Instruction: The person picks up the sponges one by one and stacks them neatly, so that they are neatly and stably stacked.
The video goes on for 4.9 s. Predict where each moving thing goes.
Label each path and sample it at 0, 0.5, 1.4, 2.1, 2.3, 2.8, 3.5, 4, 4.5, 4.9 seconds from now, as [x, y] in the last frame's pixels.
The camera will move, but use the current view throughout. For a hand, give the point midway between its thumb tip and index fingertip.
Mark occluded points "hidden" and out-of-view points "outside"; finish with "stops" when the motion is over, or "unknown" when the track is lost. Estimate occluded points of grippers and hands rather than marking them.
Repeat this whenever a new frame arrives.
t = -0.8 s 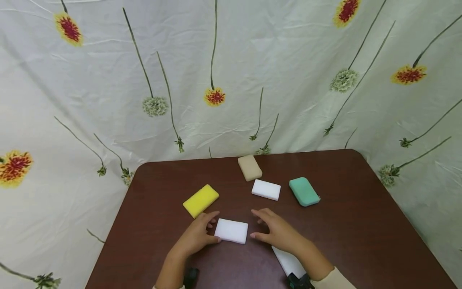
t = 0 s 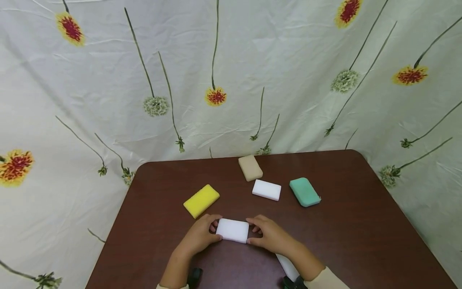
white sponge: [232, 230] [236, 226] [241, 217] stops
white sponge: [288, 267] [288, 267] [288, 267] [288, 267] [288, 267] [288, 267] [288, 257] [283, 242] [277, 230] [277, 228]
left hand: [214, 228] [217, 226] [220, 218] [221, 218] [220, 218] [220, 217] stops
right hand: [237, 230] [239, 226] [242, 216] [251, 215] [255, 220] [264, 231] [266, 235] [263, 223] [261, 213] [268, 223]

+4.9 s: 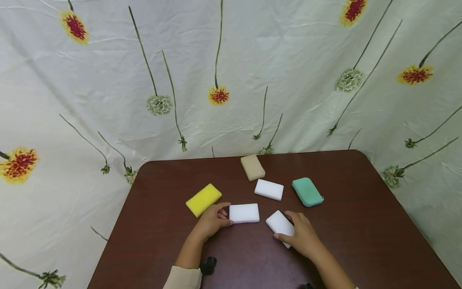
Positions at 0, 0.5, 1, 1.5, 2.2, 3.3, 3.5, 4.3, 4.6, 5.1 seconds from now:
white sponge: [244, 213] [244, 213] [244, 212] [243, 213] [235, 216] [245, 221] stops
white sponge: [281, 227] [280, 228] [279, 223] [269, 211] [253, 209] [246, 210] stops
right hand: [271, 222] [273, 230] [274, 226] [267, 214] [253, 209] [245, 210] [245, 210] [245, 210] [245, 209] [258, 203]

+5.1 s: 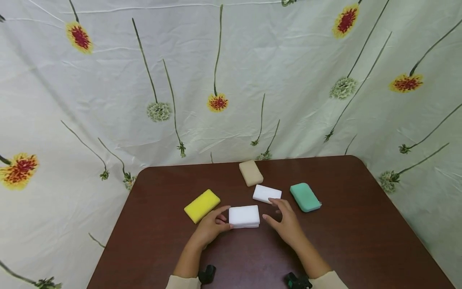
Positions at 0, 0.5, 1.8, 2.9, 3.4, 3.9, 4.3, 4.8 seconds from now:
green sponge with dark blue scouring side: [305, 197] [305, 197] [303, 195] [303, 198] [303, 197] [309, 192] [302, 196] [296, 196]
right hand: [257, 208] [273, 199] [295, 197] [296, 201] [296, 201] [307, 194] [305, 193] [297, 192]

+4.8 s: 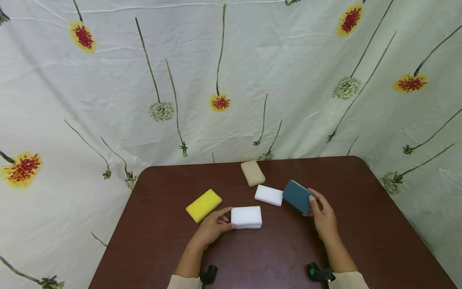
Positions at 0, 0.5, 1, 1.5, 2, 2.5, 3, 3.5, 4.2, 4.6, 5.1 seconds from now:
green sponge with dark blue scouring side: [298, 197] [293, 193] [277, 200] [262, 205] [252, 211] [248, 212] stops
right hand: [300, 192] [289, 196] [273, 202] [261, 205] [252, 210] [248, 210] [247, 210] [247, 210] [257, 200] [268, 194] [273, 192]

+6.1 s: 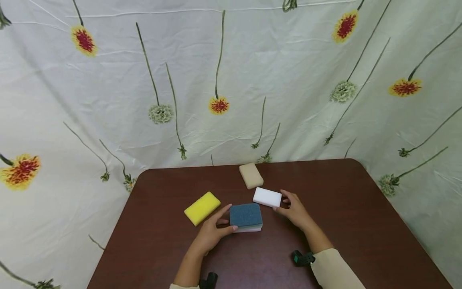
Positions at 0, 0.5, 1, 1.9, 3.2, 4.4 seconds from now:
white sponge: [267, 197] [266, 198] [269, 196] [264, 196] [248, 211] [248, 212]
right hand: [268, 198] [267, 199] [269, 199] [266, 198] [251, 209] [248, 209]

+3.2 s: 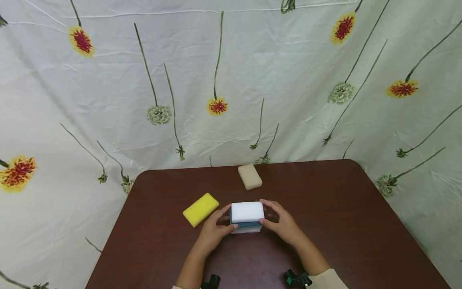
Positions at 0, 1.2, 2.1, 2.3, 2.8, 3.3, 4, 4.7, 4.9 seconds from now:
left hand: [226, 214] [225, 214] [209, 210] [204, 209] [189, 210] [182, 214] stops

